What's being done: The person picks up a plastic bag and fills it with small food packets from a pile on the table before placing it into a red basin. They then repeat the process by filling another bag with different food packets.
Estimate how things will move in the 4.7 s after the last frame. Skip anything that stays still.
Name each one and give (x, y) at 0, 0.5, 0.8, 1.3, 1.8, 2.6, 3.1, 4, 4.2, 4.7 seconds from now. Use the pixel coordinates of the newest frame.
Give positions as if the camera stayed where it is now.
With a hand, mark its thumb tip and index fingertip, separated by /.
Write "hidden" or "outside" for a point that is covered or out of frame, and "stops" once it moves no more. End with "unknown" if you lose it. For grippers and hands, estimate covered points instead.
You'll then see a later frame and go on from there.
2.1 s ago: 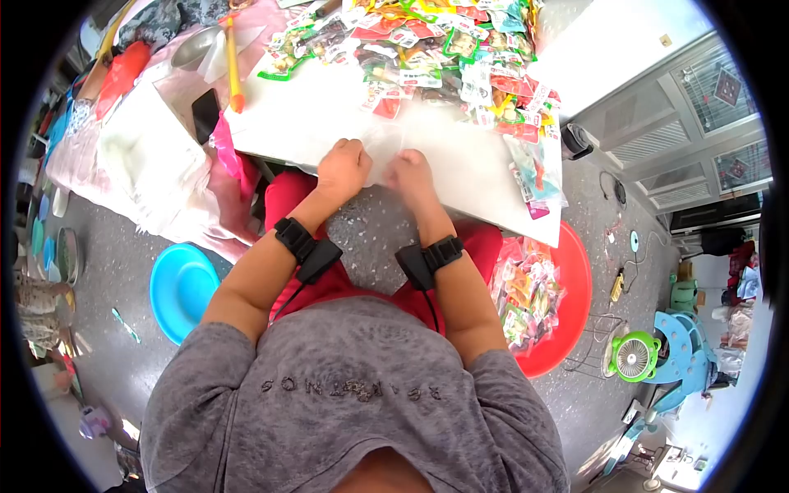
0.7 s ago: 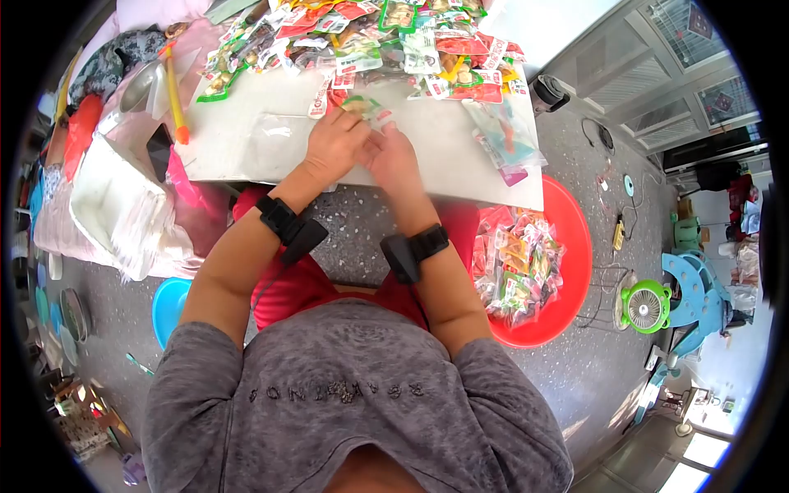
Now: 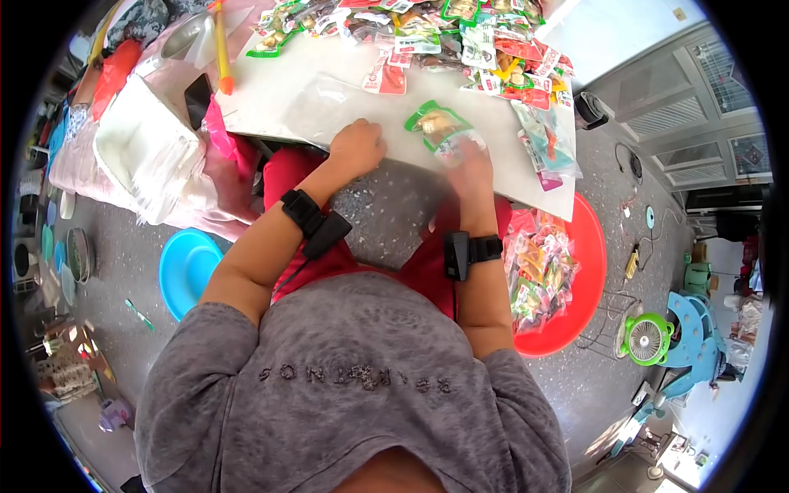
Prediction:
clear zip bag: (325, 108) (322, 112) (325, 125) (338, 122) (348, 119) (356, 125) stops
green-edged food packet: (441, 131) (425, 142) (423, 142) (411, 140) (391, 131) (352, 104) stops
green-edged food packet: (271, 39) (271, 39) (271, 39) (271, 39) (271, 39) (271, 39) (275, 42) (280, 46) (286, 61) (369, 112)
left hand: (381, 141)/(373, 140) (375, 135)/(372, 136) (381, 140)/(379, 139) (388, 148)/(388, 144) (388, 157)/(390, 151) (286, 59)/(278, 41) (278, 56)/(270, 48) (283, 67)/(284, 58) (282, 83)/(283, 76) (333, 118)/(343, 115)
right hand: (460, 141)/(457, 126) (445, 146)/(440, 133) (443, 146)/(436, 132) (424, 145)/(415, 131) (415, 147)/(407, 145) (429, 142)/(434, 132) (426, 141)/(430, 131) (428, 138)/(430, 131) (428, 138)/(431, 130) (387, 145)/(397, 125)

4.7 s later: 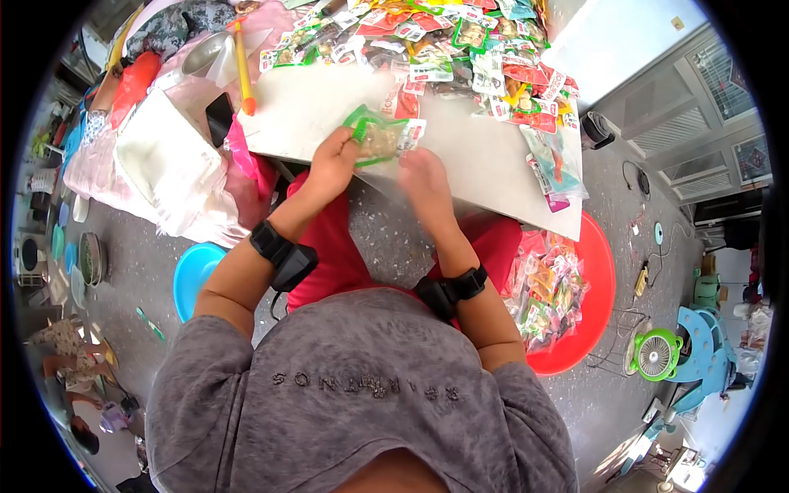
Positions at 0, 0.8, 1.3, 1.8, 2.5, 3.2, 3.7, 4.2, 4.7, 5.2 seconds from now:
clear zip bag: (376, 158) (374, 144) (379, 147) (380, 152) (363, 138) (372, 133) stops
green-edged food packet: (387, 139) (463, 188) (437, 177) (403, 163) (349, 141) (362, 135) stops
green-edged food packet: (287, 57) (287, 57) (287, 57) (287, 57) (287, 57) (287, 57) (292, 45) (313, 87) (403, 168) (419, 194)
left hand: (354, 144)/(363, 141) (405, 177)/(399, 177) (415, 179)/(410, 177) (416, 182)/(412, 179) (401, 185)/(400, 170) (295, 70)/(295, 48) (276, 61)/(284, 56) (288, 90)/(296, 81) (377, 159)/(393, 148) (428, 184)/(434, 176)
right hand: (404, 171)/(413, 152) (475, 193)/(470, 184) (451, 180)/(443, 175) (426, 175)/(423, 170) (393, 141)/(383, 140) (436, 153)/(439, 145) (438, 152)/(441, 143) (443, 151)/(448, 143) (430, 174)/(425, 160) (444, 200)/(435, 184)

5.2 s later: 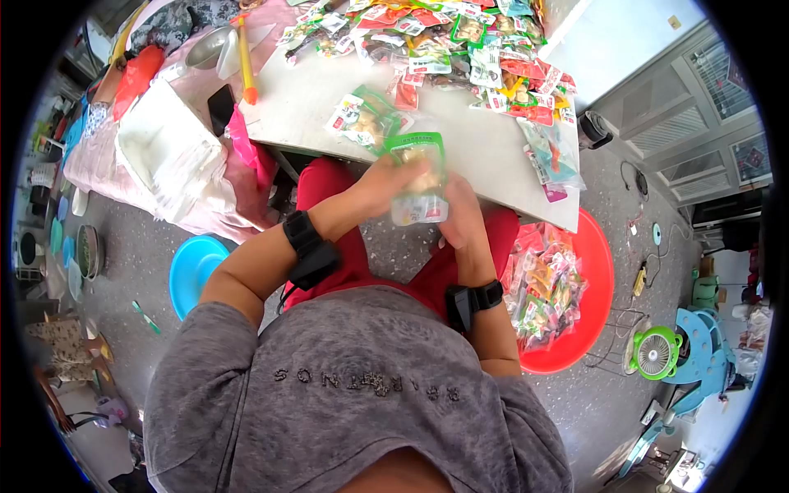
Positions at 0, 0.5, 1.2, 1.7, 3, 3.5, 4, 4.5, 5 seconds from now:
clear zip bag: (367, 122) (367, 122) (373, 122) (376, 130) (390, 138) (376, 167) (446, 241) (562, 301) (557, 298)
green-edged food packet: (417, 177) (448, 182) (465, 170) (430, 161) (399, 131) (378, 172) (453, 251) hidden hidden
left hand: (425, 166)/(431, 159) (446, 159)/(451, 156) (418, 151)/(412, 145) (418, 156)/(412, 153) (384, 182)/(405, 165) (384, 114)/(393, 115) (415, 190)/(427, 194) (375, 219)/(374, 221) (368, 200)/(370, 203)
right hand: (441, 182)/(432, 167) (487, 205)/(464, 181) (478, 181)/(478, 175) (447, 164)/(442, 158) (436, 179)/(433, 172) (471, 160)/(492, 134) (485, 245)/(487, 239) (574, 296)/(573, 299) (592, 301)/(588, 304)

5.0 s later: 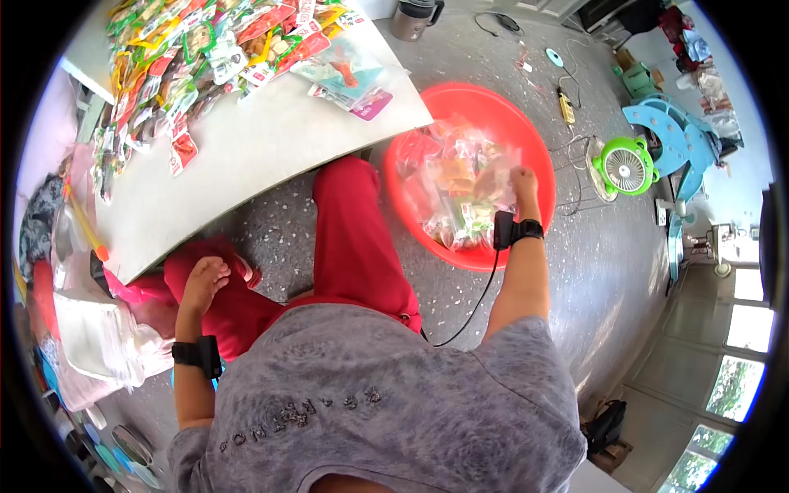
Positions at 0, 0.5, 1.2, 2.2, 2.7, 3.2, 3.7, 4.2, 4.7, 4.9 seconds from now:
left hand: (217, 263)/(222, 261) (193, 257)/(197, 253) (95, 333)/(89, 334) (112, 123)/(113, 126) (117, 148)/(115, 152) (108, 164)/(109, 163) (94, 322)/(88, 325) (90, 339)/(88, 338) (99, 348)/(101, 348) (98, 346)/(100, 346)
right hand: (513, 169)/(511, 175) (474, 116)/(473, 116) (338, 182)/(340, 171) (335, 177)/(334, 167) (329, 182)/(327, 172) (324, 187)/(323, 177) stops

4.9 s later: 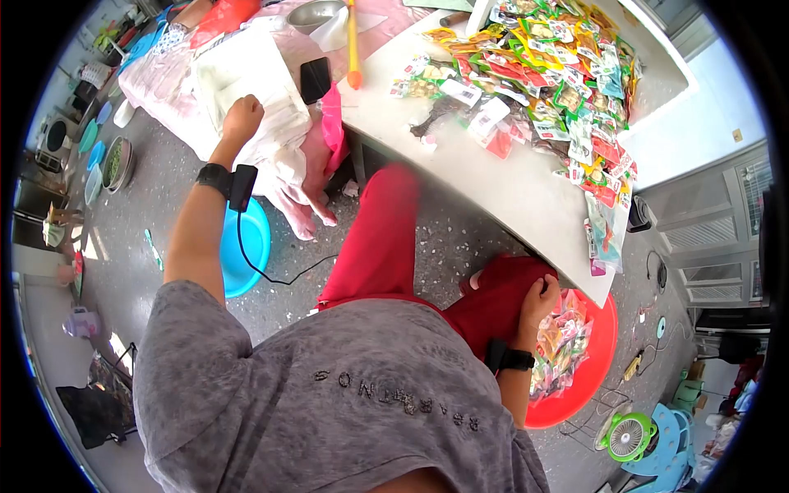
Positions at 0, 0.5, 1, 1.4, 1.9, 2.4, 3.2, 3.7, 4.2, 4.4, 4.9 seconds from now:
clear zip bag: (253, 123) (406, 185) (429, 227) (444, 219) (467, 167) (488, 155) (488, 155) (501, 163) (504, 179) (507, 180) (530, 195)
clear packet of dark meat: (443, 111) (443, 111) (443, 111) (443, 111) (443, 111) (446, 107) (509, 229) (569, 261) (579, 249) (569, 248) (550, 212)
left hand: (257, 106)/(255, 108) (421, 215)/(416, 217) (457, 254)/(455, 254) (450, 225)/(444, 225) (499, 203)/(495, 194) (454, 133)/(439, 96) (510, 233)/(519, 214) (546, 217)/(533, 202) (537, 210)/(529, 208) (536, 208)/(530, 207) (547, 219)/(541, 217)
right hand: (541, 280)/(547, 276) (505, 255)/(506, 251) (471, 244)/(465, 247) (489, 241)/(483, 241) (510, 208)/(509, 207) (554, 209)/(551, 211) (542, 242)/(556, 224) (593, 278)/(594, 270) (591, 261)/(591, 256) (581, 259)/(581, 253) (562, 225)/(558, 221)

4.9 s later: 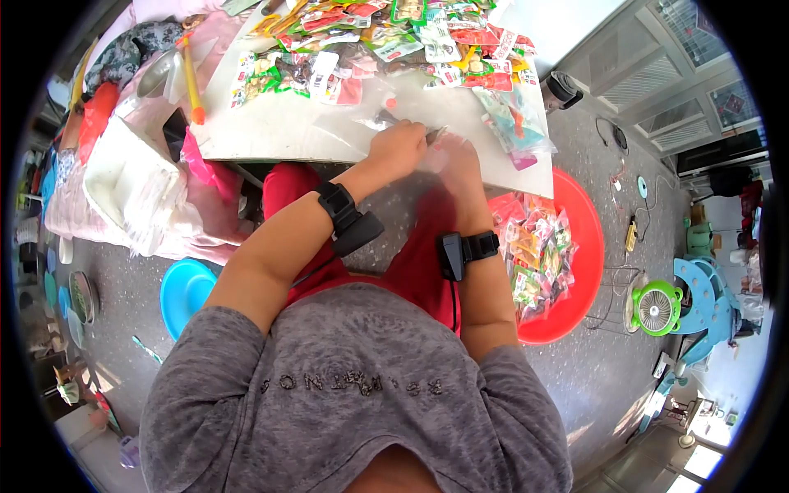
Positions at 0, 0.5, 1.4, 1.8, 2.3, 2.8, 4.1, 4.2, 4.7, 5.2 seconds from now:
clear zip bag: (365, 129) (367, 124) (365, 130) (365, 130) (373, 123) (373, 127) (374, 142) stops
clear packet of dark meat: (413, 131) (375, 122) (369, 124) stops
clear packet of dark meat: (324, 68) (324, 68) (305, 51) (417, 129) (469, 158) (448, 167) (360, 137) stops
left hand: (422, 139)/(416, 139) (429, 150)/(422, 146) (296, 60)/(293, 55) (373, 98)/(379, 94) (413, 156)/(403, 146) (402, 144)/(400, 147) (386, 120)/(382, 115) (350, 82)/(346, 74) (328, 61)/(330, 60) (313, 59)/(311, 58)
right hand: (445, 135)/(439, 134) (432, 142)/(432, 137) (446, 143)/(447, 138) (457, 152)/(451, 144) (498, 183)/(499, 179) (485, 185)/(485, 181) (432, 147)/(431, 143) (444, 147)/(443, 143) stops

